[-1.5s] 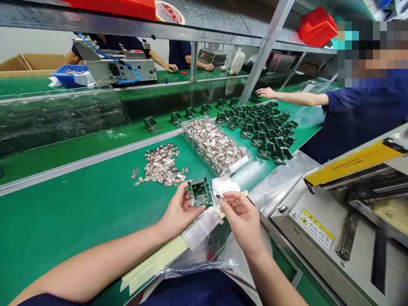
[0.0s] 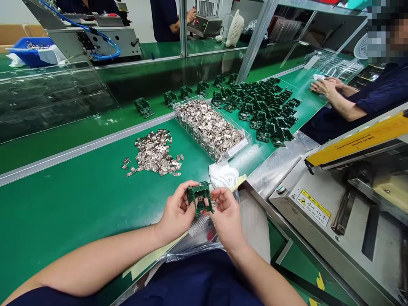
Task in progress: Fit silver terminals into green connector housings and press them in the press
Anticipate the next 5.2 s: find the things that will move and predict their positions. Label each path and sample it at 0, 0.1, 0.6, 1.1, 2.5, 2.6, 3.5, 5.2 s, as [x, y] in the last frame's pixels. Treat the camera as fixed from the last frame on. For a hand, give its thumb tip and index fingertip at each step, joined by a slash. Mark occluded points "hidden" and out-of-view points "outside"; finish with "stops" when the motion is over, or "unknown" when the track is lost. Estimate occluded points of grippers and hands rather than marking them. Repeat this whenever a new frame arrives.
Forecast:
green connector housing: [200, 198] [200, 199] [209, 211] [207, 193] [208, 197] [208, 198] [246, 220] hidden
green connector housing: hidden hidden hidden outside outside outside outside [279, 216]
left hand: [200, 199]/[197, 185] [200, 200]/[197, 186] [210, 214]/[206, 196] [211, 195]/[204, 182] [207, 200]/[204, 184] [206, 201]/[204, 185] [236, 220]/[241, 201] [285, 229]/[292, 211]
right hand: [203, 199]/[211, 194] [203, 200]/[212, 197] [212, 213]/[223, 212] [216, 208]/[213, 216] [222, 207]/[217, 206] [218, 205]/[213, 205] [250, 241]/[261, 208] unknown

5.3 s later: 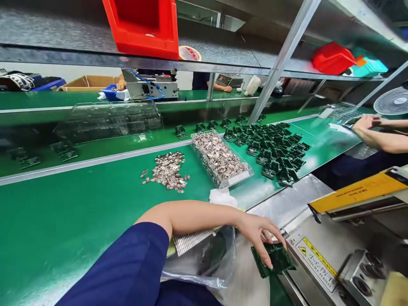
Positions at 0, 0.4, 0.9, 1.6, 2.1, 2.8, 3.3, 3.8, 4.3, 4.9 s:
green connector housing: [273, 258] [180, 137] [153, 134] [161, 134] stops
green connector housing: [65, 150] [65, 150] [65, 150] [65, 150] [65, 150] [65, 150] [65, 150] [75, 146] [69, 151] [148, 183]
left hand: [272, 271]/[286, 258] [183, 146]/[179, 133] [156, 132]/[148, 127] [197, 243]/[212, 229] [202, 228]/[212, 222] [222, 238]/[221, 242] [114, 170]/[110, 167] [92, 155]/[66, 145] [99, 157]/[83, 158] [162, 196]/[154, 184]

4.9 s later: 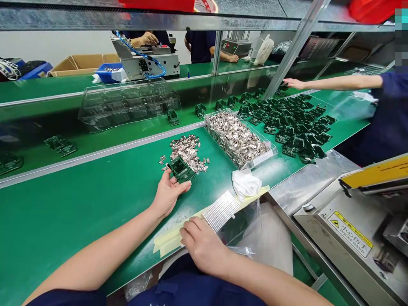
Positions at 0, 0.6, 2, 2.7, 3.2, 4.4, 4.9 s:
green connector housing: [181, 170] [199, 184] [224, 206] [250, 208] [242, 187] stops
left hand: [192, 182]/[179, 170] [206, 196]/[193, 179] [222, 208]/[218, 195] [251, 209]/[240, 194] [244, 191]/[232, 180] stops
right hand: [184, 239]/[182, 237] [220, 219]/[214, 220] [226, 207]/[233, 206] [261, 219]/[259, 221] [234, 216]/[228, 225] [234, 225]/[230, 231] [245, 224]/[242, 224]

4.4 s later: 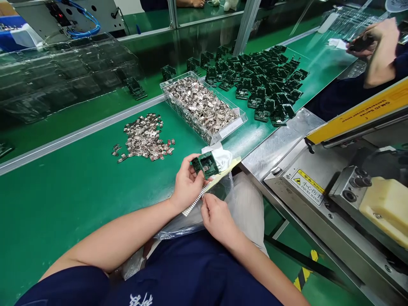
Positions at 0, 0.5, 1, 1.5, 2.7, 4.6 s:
green connector housing: outside outside outside outside outside [272, 195]
green connector housing: [205, 166] [204, 165] [208, 172] [213, 177] [297, 221] hidden
left hand: [209, 168]/[199, 157] [207, 167]/[198, 157] [206, 177]/[203, 161] [209, 183]/[209, 166] [284, 219]/[297, 194] [276, 202]/[285, 190]
right hand: [206, 202]/[202, 208] [217, 198]/[215, 199] [220, 180]/[217, 180] [216, 178]/[214, 181] [301, 248]/[325, 216] unknown

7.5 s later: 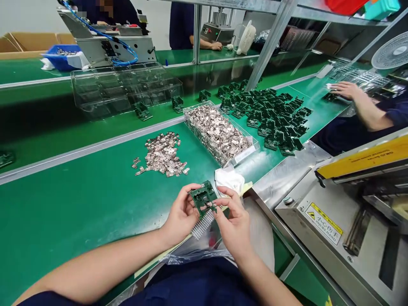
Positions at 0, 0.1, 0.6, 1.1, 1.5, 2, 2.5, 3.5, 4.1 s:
green connector housing: [204, 198] [203, 198] [201, 202] [205, 210] [217, 211] [217, 196] [222, 201] [220, 207] [254, 233]
left hand: [208, 209]/[201, 189] [207, 208]/[201, 190] [202, 205]/[200, 192] [207, 210]/[203, 198] [214, 211]/[206, 196] [214, 198]/[204, 184] [222, 203]/[212, 188] [218, 209]/[217, 194] [242, 227]/[242, 207]
right hand: [214, 205]/[211, 205] [212, 205]/[210, 205] [210, 204]/[210, 204] [209, 210]/[213, 214] [238, 217]/[236, 216] [218, 219]/[215, 222] [234, 216]/[232, 218] [221, 208]/[221, 213] [250, 253]/[269, 216]

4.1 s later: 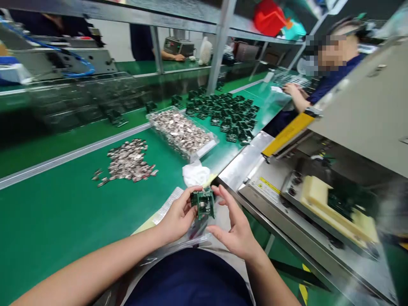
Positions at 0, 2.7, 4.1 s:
green connector housing: [347, 204] [73, 123] [83, 123]
left hand: [200, 205]/[202, 190] [91, 129]/[71, 121] [39, 168]/outside
right hand: [207, 223]/[216, 189] [189, 180]/[187, 177] [169, 171]/[164, 168]

